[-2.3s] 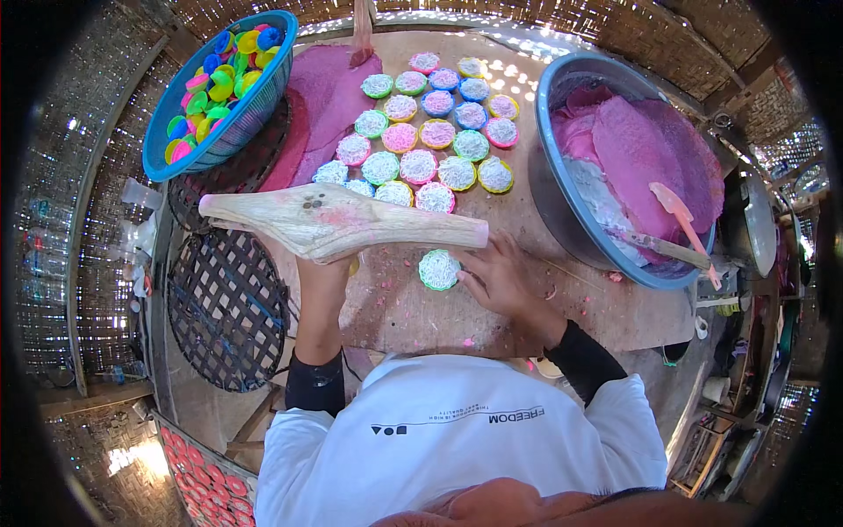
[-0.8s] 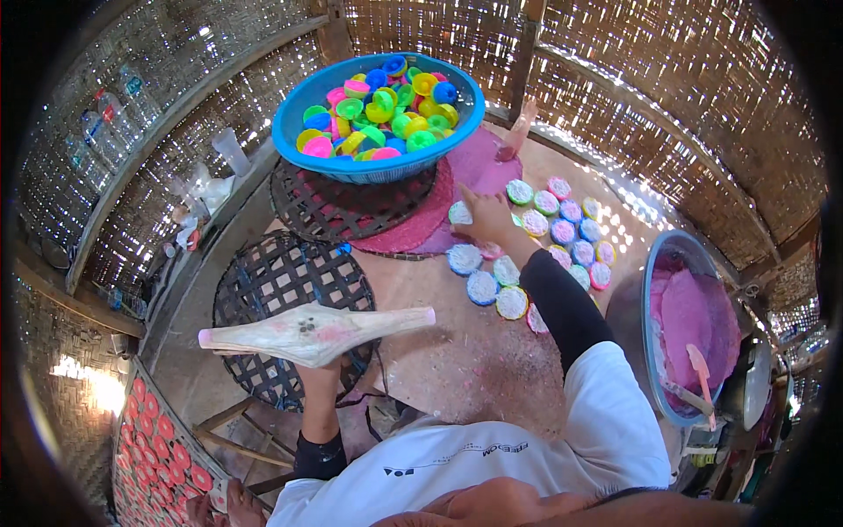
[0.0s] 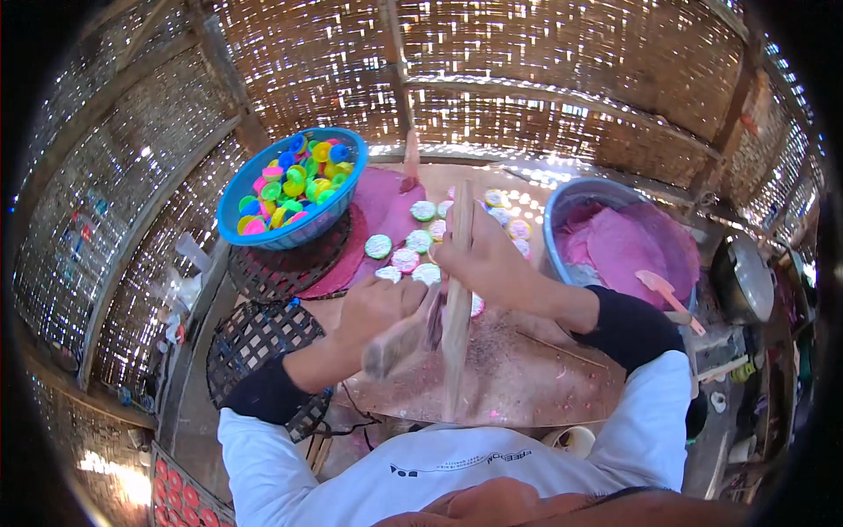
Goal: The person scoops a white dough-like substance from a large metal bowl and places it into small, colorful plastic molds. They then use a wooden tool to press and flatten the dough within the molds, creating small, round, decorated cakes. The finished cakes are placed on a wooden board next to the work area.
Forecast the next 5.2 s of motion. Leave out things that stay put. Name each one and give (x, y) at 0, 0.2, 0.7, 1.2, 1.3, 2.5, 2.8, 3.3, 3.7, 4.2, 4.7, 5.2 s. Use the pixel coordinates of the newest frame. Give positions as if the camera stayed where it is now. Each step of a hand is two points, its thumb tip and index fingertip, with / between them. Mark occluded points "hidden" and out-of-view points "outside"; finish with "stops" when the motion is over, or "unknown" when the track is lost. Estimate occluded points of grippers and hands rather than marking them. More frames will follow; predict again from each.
wooden-handled white press plunger: (457, 296) (504, 321) (658, 285) (612, 274) (607, 275) (374, 259) (387, 257) (379, 274) (376, 271) (480, 222) (459, 235) (503, 205)
wooden-handled brass press barrel: (424, 327) (441, 331) (474, 359) (497, 356) (494, 354) (348, 350) (367, 342) (355, 358) (352, 347) (484, 276) (473, 288) (503, 257)
flat wooden spatula: (674, 316) (674, 316) (674, 316) (674, 316) (674, 316) (651, 281) (624, 252) (607, 250) (632, 297) (653, 300) (628, 281) (603, 295)
lump of white dough: hidden hidden hidden hidden hidden hidden hidden hidden hidden (593, 279) (581, 277) (534, 258)
left hand: (424, 311)/(424, 294) (439, 357)/(448, 334) (489, 380)/(504, 336) (517, 367)/(524, 329) (513, 363)/(514, 324) (356, 297)/(320, 293) (372, 289)/(340, 287) (347, 296)/(332, 306) (356, 297)/(323, 302) (485, 243)/(468, 231) (478, 267)/(470, 244) (539, 267)/(528, 228)
right hand: (433, 237)/(443, 225) (482, 319)/(493, 298) (726, 259)/(727, 268) (668, 252)/(671, 260) (659, 254)/(658, 260) (624, 292)/(628, 289) (601, 272)/(603, 268) (594, 280)/(599, 277) (613, 311)/(610, 311) (636, 300)/(632, 300) (611, 287)/(610, 291) (612, 293)/(600, 304)

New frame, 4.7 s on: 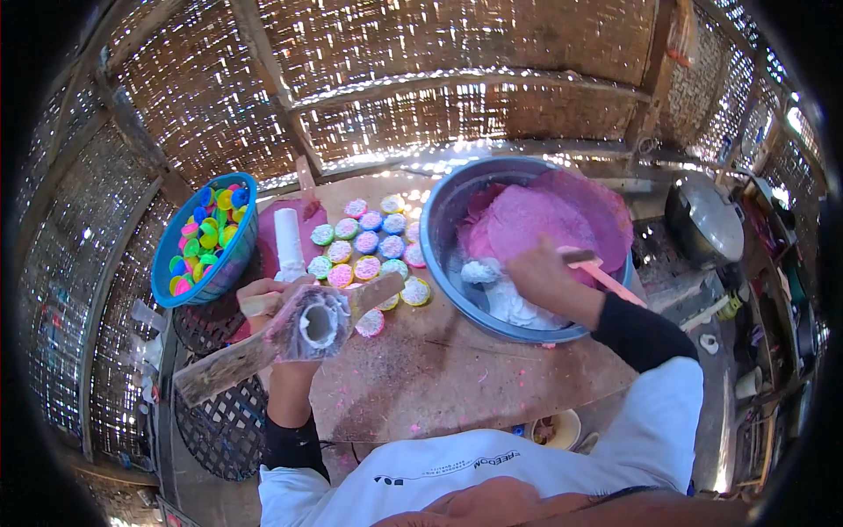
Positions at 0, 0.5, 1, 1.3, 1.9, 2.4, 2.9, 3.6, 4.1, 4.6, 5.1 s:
wooden-handled white press plunger: (291, 277) (324, 236) (265, 243) (264, 243) (261, 243) (283, 353) (402, 341) (282, 389) (210, 384) (217, 395) (218, 396)
wooden-handled brass press barrel: (317, 324) (337, 287) (317, 288) (268, 279) (298, 271) (187, 329) (250, 347) (305, 404) (228, 397) (232, 406) (232, 408)
flat wooden spatula: (540, 263) (465, 305) (407, 309) (352, 329) (367, 338) (529, 304) (537, 307) stops
lump of white dough: (481, 271) (373, 280) (327, 287) (279, 265) (302, 272) hidden hidden hidden hidden hidden hidden
left hand: (324, 301)/(300, 284) (380, 289)/(355, 252) (330, 286)/(315, 272) (286, 272)/(271, 263) (306, 259)/(283, 240) (195, 325)/(208, 306) (277, 345)/(265, 328) (320, 420)/(304, 402) (231, 390)/(222, 380) (234, 398)/(229, 390) (234, 399)/(230, 391)
right hand: (518, 274)/(520, 279) (472, 302)/(466, 314) (365, 317)/(366, 299) (406, 344)/(398, 321) (389, 349)/(387, 337) (455, 315)/(456, 303) (395, 339)/(369, 318) (301, 435)/(275, 369) (198, 267)/(187, 256) (222, 241)/(219, 242) (206, 264)/(205, 265)

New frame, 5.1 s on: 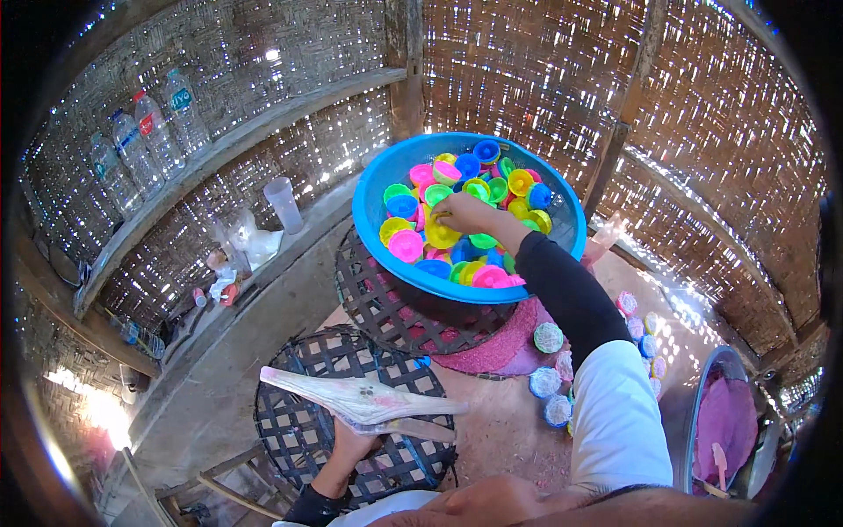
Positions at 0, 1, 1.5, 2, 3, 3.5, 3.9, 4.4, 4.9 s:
wooden-handled white press plunger: (362, 399) (365, 394) (364, 391) (364, 391) (354, 385) (400, 423) (511, 463) (667, 499) (659, 493)
wooden-handled brass press barrel: (378, 427) (379, 424) (376, 420) (376, 421) (359, 414) (422, 454) (527, 496) (632, 506) (632, 498)
yellow plastic mold: hidden hidden hidden hidden (591, 421) (580, 493) stops
stack of pink and blue plastic molds: hidden hidden hidden (462, 269) (549, 383) (557, 469) (563, 475) (571, 485) (581, 498)
left hand: (389, 420)/(385, 404) (392, 419)/(381, 401) (393, 416)/(381, 399) (394, 418)/(381, 398) (373, 409)/(364, 390) (430, 446)/(421, 420) (524, 486)/(525, 462) (629, 519)/(667, 470) (636, 418)/(639, 434)
right hand: (443, 227)/(435, 223) (446, 260)/(426, 248) (449, 263)/(434, 249) (470, 293)/(443, 267) (561, 422)/(540, 372) (553, 492)/(568, 465) (642, 477)/(631, 450) outside (668, 503)/(638, 521)

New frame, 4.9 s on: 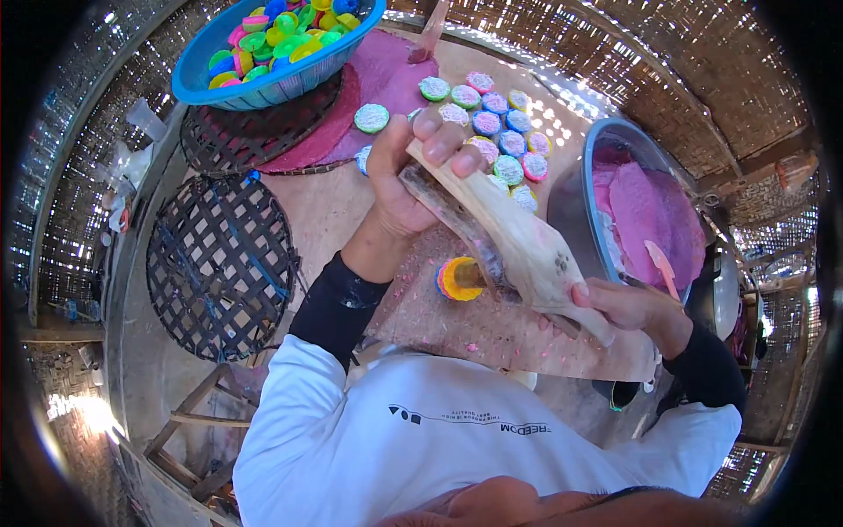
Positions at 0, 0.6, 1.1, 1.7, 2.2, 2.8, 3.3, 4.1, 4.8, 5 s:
wooden-handled white press plunger: (533, 257) (504, 259) (511, 259) (496, 260) (528, 265) (542, 228) (451, 242) (298, 187) (292, 189) (280, 170)
wooden-handled brass press barrel: (487, 263) (464, 268) (475, 267) (452, 255) (482, 259) (498, 219) (435, 218) (322, 220) (322, 226) (330, 225)
yellow plastic mold: (460, 278) (460, 278) (460, 278) (460, 278) (460, 278) (461, 277) (472, 265) (489, 247) (470, 271) (511, 222)
left hand: (394, 115)/(412, 137) (372, 138)/(376, 173) (391, 144)/(391, 175) (377, 146)/(375, 179) (478, 218)/(489, 210) (453, 304)/(444, 256) (448, 258)/(435, 195) (333, 204)/(323, 194) (333, 202)/(322, 193) (334, 190)/(328, 187)
right hand: (574, 288)/(550, 324) (532, 286)/(538, 310) (544, 283)/(558, 311) (528, 290)/(555, 315) (554, 298)/(555, 313) (565, 261)/(547, 268) (519, 279)/(490, 264) (483, 273)/(496, 213) (464, 297)/(473, 241) (498, 241)/(523, 201)

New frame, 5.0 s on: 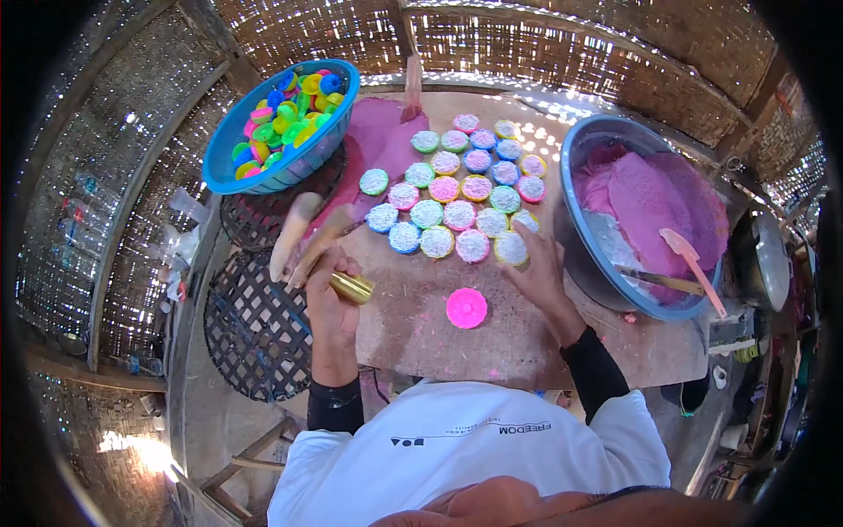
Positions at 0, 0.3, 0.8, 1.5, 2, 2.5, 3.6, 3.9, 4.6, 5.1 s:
wooden-handled white press plunger: (290, 241) (259, 228) (271, 212) (285, 222) (286, 227) (293, 241) (278, 230) (282, 223) (310, 215) (309, 215)
wooden-handled brass press barrel: (336, 278) (328, 274) (343, 263) (345, 262) (345, 264) (350, 267) (341, 264) (348, 258) (368, 262) (367, 264)
left hand: (334, 250)/(330, 249) (321, 243)/(325, 252) (341, 235)/(340, 246) (342, 232)/(344, 246) (344, 233)/(344, 245) (343, 237)/(347, 253) (332, 235)/(335, 243) (336, 229)/(340, 241) (366, 231)/(364, 236) (364, 231)/(364, 240)
right hand: (504, 269)/(518, 225) (500, 269)/(513, 230) (412, 296)/(408, 286) (397, 299)/(390, 290) (395, 296)/(390, 291) (391, 294)/(389, 291) (445, 267)/(438, 264) (458, 280)/(451, 276) (419, 290)/(418, 286) (475, 287)/(466, 283)

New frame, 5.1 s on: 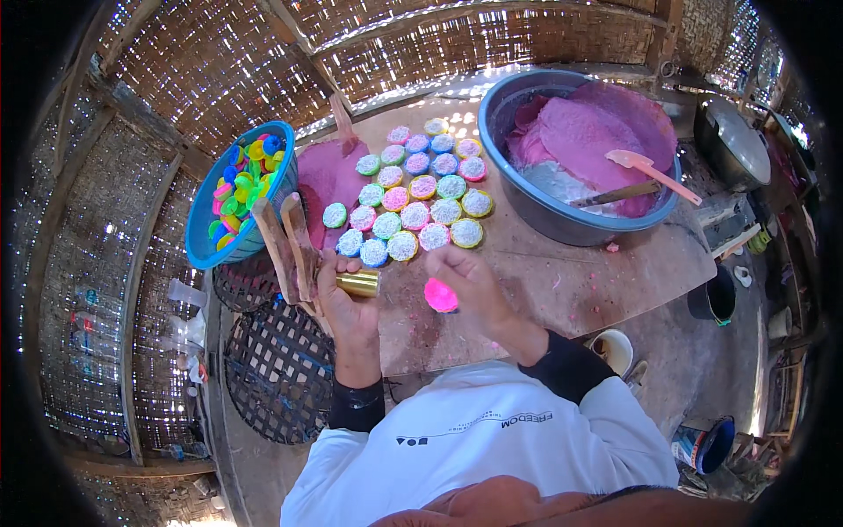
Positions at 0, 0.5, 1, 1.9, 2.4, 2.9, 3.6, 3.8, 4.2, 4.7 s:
wooden-handled white press plunger: (278, 254) (288, 243) (324, 227) (297, 229) (304, 216) (420, 230) (512, 236) (612, 253) (502, 130) (375, 137)
wooden-handled brass press barrel: (339, 281) (352, 276) (384, 268) (357, 259) (361, 252) (433, 269) (457, 254) (451, 278) (419, 242) (359, 246)
flat wooden spatula: (616, 195) (616, 195) (616, 195) (616, 195) (616, 195) (616, 195) (616, 195) (616, 195) (616, 195) (599, 201)
left hand: (327, 253)/(329, 261) (348, 252)/(346, 250) (381, 243)/(379, 245) (351, 232)/(351, 238) (359, 228)/(358, 230) (455, 250)/(446, 224) (453, 284)/(453, 256) (449, 303)/(456, 263) (442, 202)/(401, 158) (370, 183)/(316, 180)
right hand: (432, 266)/(425, 265) (501, 290)/(495, 282) (430, 298)/(427, 293) (459, 276)/(460, 286) (550, 395)/(541, 383) (541, 205)/(538, 210) (496, 235)/(497, 195) (602, 244)/(607, 198) (601, 99)/(582, 104) (596, 205)/(598, 207)

